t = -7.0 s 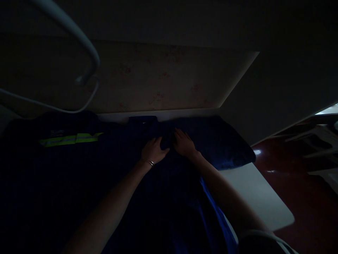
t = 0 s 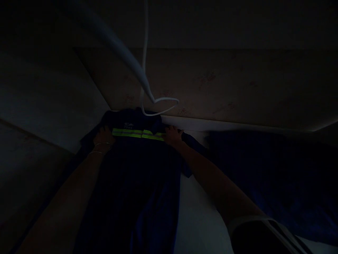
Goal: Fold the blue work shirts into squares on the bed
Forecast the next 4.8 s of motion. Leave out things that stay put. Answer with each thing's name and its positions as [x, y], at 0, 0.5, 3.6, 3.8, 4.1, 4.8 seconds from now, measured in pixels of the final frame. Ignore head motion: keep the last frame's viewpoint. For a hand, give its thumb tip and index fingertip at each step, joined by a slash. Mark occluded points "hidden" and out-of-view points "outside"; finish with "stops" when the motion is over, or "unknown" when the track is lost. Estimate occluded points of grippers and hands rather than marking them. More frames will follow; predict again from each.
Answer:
dark blue work shirt with wide neon stripes: [132, 176] [125, 180] [185, 203] [188, 203] [190, 202] [185, 202]
left hand: [115, 136]/[109, 129] [90, 126]/[92, 128] [193, 127]/[189, 123] [196, 129]/[191, 131] [197, 129]/[188, 135] [190, 124]/[186, 128]
right hand: [163, 134]/[164, 131] [172, 117]/[170, 119] [218, 130]/[217, 131] [213, 134]/[215, 140] [212, 140]/[215, 132] [218, 165]/[213, 145]

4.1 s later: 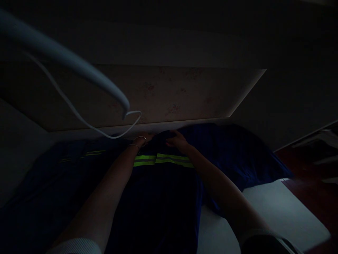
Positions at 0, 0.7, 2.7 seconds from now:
dark blue work shirt with wide neon stripes: [157, 205] [150, 207] [155, 203]
left hand: [155, 134]/[150, 140] [147, 130]/[145, 134] [141, 123]/[146, 129]
right hand: [167, 140]/[169, 132] [172, 160]/[168, 144] [177, 132]/[172, 132]

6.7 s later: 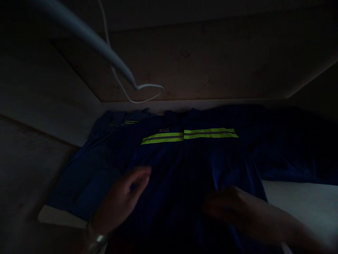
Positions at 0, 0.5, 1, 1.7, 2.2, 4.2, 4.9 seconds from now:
dark blue work shirt with wide neon stripes: [185, 183] [184, 180] [184, 174] [188, 173] [186, 178] [185, 180] [186, 181]
left hand: [144, 181]/[148, 174] [134, 146]/[130, 139] [168, 118]/[167, 118] [172, 123]/[171, 117] [137, 138]/[135, 132] unknown
right hand: [199, 189]/[195, 190] [176, 146]/[172, 140] [200, 109]/[201, 107] [247, 128]/[248, 119] [242, 139]/[239, 130] [141, 129]/[141, 127] [166, 127]/[164, 126]

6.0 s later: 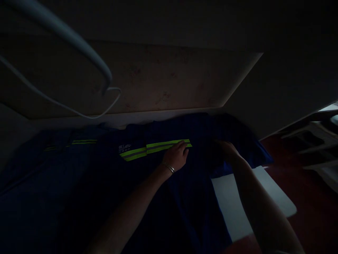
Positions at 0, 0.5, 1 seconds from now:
left hand: [188, 150]/[188, 145] [191, 141]/[190, 136] unknown
right hand: [212, 141]/[214, 141] [204, 139]/[202, 133] [181, 160]/[176, 154]

